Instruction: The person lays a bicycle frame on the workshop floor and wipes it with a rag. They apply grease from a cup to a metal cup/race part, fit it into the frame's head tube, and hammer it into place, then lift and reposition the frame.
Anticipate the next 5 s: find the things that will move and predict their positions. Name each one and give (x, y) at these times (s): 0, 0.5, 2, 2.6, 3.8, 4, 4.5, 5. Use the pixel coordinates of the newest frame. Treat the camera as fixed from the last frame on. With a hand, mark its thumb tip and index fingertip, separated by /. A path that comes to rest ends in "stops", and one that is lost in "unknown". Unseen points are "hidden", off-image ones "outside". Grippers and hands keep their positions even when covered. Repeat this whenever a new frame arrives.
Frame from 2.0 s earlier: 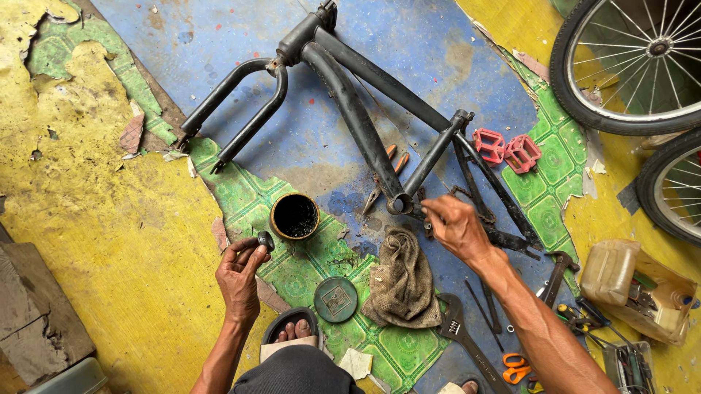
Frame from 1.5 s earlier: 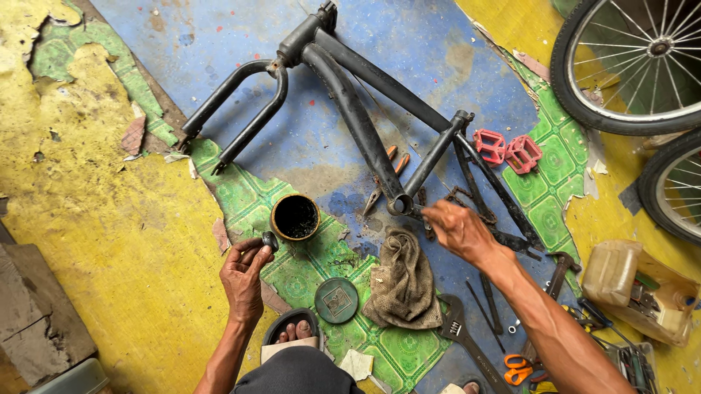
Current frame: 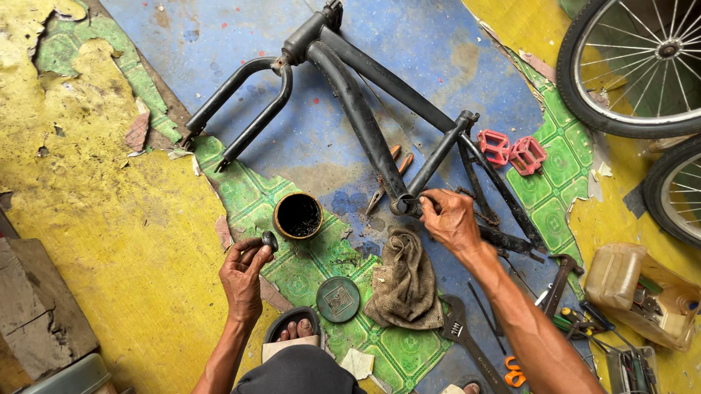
thin grease applicator stick: (414, 199) (421, 187) (419, 199) (402, 206) (419, 208) (422, 204) (424, 188) (418, 199)
right hand: (425, 199)/(422, 195) (429, 183)/(423, 180) (433, 193)/(430, 193) (409, 211)/(407, 210) (431, 212)/(426, 207) (433, 203)/(428, 201) (438, 189)/(429, 186) (431, 199)/(430, 197)

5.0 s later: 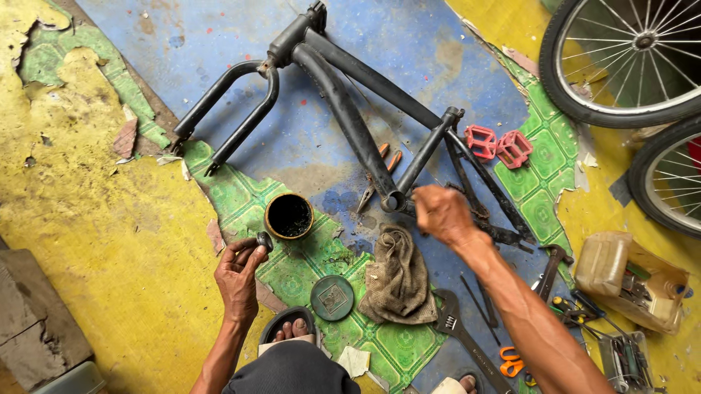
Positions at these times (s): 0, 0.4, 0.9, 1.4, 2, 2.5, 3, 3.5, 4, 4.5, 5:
metal bearing cup: (264, 242) (266, 241) (257, 242) (251, 245) (249, 249) (244, 253) (241, 258) (246, 262) (131, 280) (159, 252) (309, 215)
round grease can: (288, 217) (288, 217) (288, 217) (288, 217) (288, 217) (278, 219) (270, 219) (269, 219) (164, 300) stops
round dark green lid: (332, 298) (332, 298) (332, 298) (332, 298) (326, 298) (280, 217) (261, 216) (253, 217) (116, 311) (129, 299) (129, 299)
thin grease applicator stick: (407, 196) (394, 195) (292, 218) (296, 226) (296, 226) hidden hidden hidden hidden hidden hidden
left hand: (261, 250)/(255, 241) (262, 250)/(256, 240) (254, 251)/(248, 242) (248, 254)/(243, 245) (247, 257)/(242, 248) (244, 262)/(236, 253) (245, 268)/(234, 257) (249, 273)/(239, 264) (136, 289)/(119, 287) (163, 259)/(135, 258) (314, 228)/(304, 208)
right hand: (420, 194)/(419, 193) (405, 201)/(405, 204) (303, 218)/(301, 212) (329, 257)/(330, 223) (338, 326)/(313, 281) (287, 244)/(295, 186) (287, 241)/(280, 186) (290, 241)/(278, 185) (210, 322)/(162, 268) (225, 325)/(210, 277) (348, 241)/(351, 229)

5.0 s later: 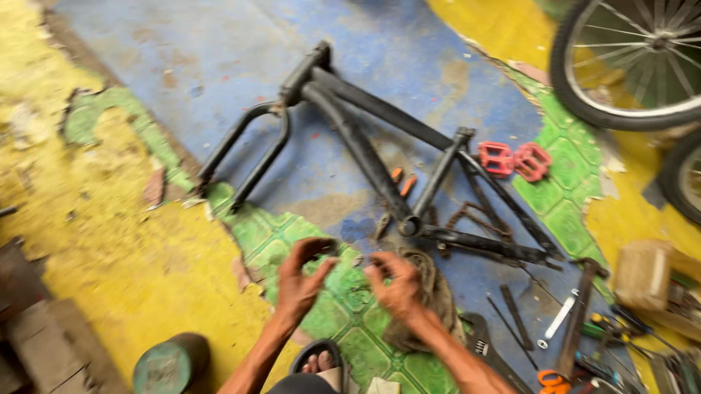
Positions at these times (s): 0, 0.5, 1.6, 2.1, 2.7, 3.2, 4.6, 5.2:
metal bearing cup: (328, 247) (413, 228) stops
claw hammer: (576, 314) (576, 314) (576, 314) (576, 314) (576, 314) (576, 314) (484, 255) (442, 254)
left hand: (334, 260)/(322, 241) (410, 239)/(418, 215) (408, 241)/(412, 212) (407, 240)/(410, 213) (405, 239)/(409, 215) (407, 242)/(412, 210) (404, 240)/(406, 215) (398, 235)/(409, 213)
right hand: (368, 270)/(370, 257) (451, 266)/(455, 253) (447, 290)/(449, 280) (496, 389)/(513, 371) (517, 339)/(519, 329) (514, 338)/(522, 333) (476, 273)/(489, 244) (439, 274)/(442, 245)

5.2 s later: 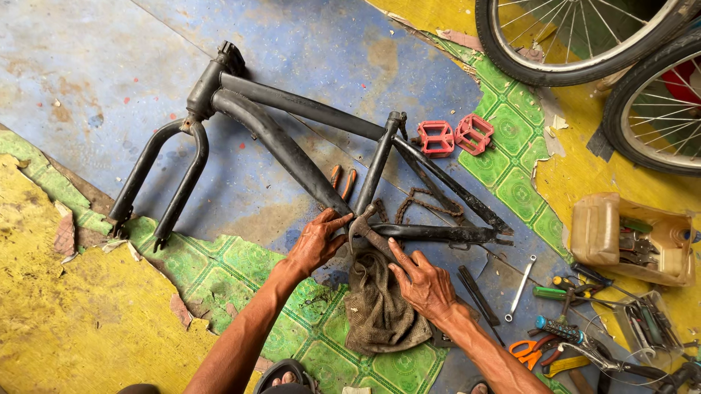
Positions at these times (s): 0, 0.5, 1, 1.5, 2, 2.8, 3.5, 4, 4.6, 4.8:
claw hammer: (391, 250) (388, 252) (388, 240) (397, 250) (396, 249) (407, 246) (398, 242) (388, 248) stops
left hand: (346, 237)/(353, 212) (343, 237)/(352, 213) (345, 236)/(352, 215) (346, 240)/(349, 215) (349, 237)/(351, 214) (352, 239)/(351, 214) (351, 238)/(351, 213) (335, 240)/(348, 214) (334, 246)/(345, 213) (336, 247)/(344, 215)
right hand: (394, 269)/(391, 239) (395, 271)/(391, 243) (395, 263)/(394, 233) (400, 273)/(403, 242) (404, 270)/(404, 240) (405, 263)/(408, 234) (402, 262)/(403, 232) (396, 267)/(393, 239) stops

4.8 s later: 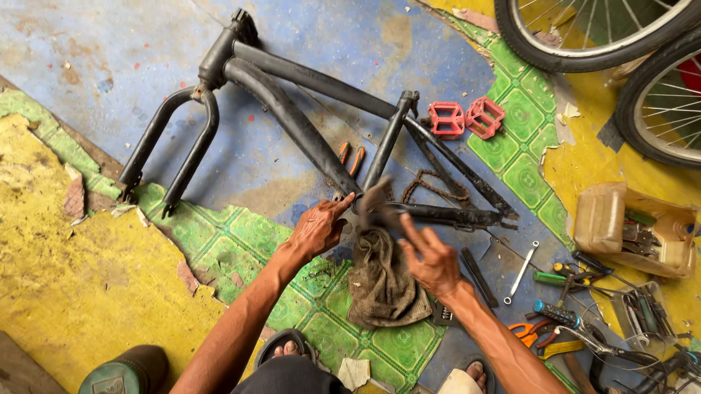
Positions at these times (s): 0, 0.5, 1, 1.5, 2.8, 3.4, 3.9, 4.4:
black bicycle frame with fork: (300, 129) (300, 129) (300, 129) (300, 129) (317, 134) (307, 133) (307, 128) (298, 122)
claw hammer: (396, 224) (397, 228) (403, 221) (404, 215) hidden (414, 310) stops
wooden block: hidden hidden hidden hidden outside (26, 360) (170, 259) (324, 232)
left hand: (341, 224)/(351, 192) (339, 223)/(351, 192) (338, 222)/(348, 192) (340, 224)/(342, 194) (72, 304)/outside (71, 365)/outside (185, 278)/(165, 243) (322, 243)/(333, 211)
right hand: (400, 245)/(401, 217) (406, 247)/(405, 219) (403, 239)/(407, 211) (404, 235)/(410, 207) (404, 214)/(418, 181) (409, 220)/(423, 207) (415, 209)/(427, 194) (415, 210)/(430, 197)

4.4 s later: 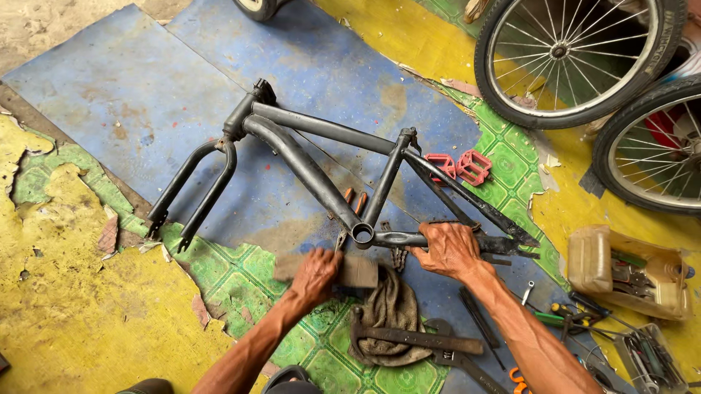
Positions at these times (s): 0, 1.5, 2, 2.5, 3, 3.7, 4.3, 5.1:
claw hammer: (414, 338) (414, 338) (414, 338) (414, 338) (403, 341) (435, 278) (415, 275) (424, 261)
wooden block: (329, 270) (345, 258) (333, 259) (325, 260) stops
flat dark metal bar: (478, 314) (478, 314) (474, 310) (379, 320) (352, 281) (360, 250) stops
left hand: (327, 282)/(338, 251) (342, 274)/(347, 234) (334, 287)/(335, 254) (376, 331)/(368, 326) (343, 295)/(339, 304) (352, 265)/(344, 262) stops
right hand: (413, 249)/(426, 237) (491, 323)/(498, 330) (480, 325)/(485, 316) (398, 334)/(395, 320) (409, 359)/(404, 326) (422, 292)/(419, 281) (404, 290)/(404, 282) (417, 284)/(415, 277)

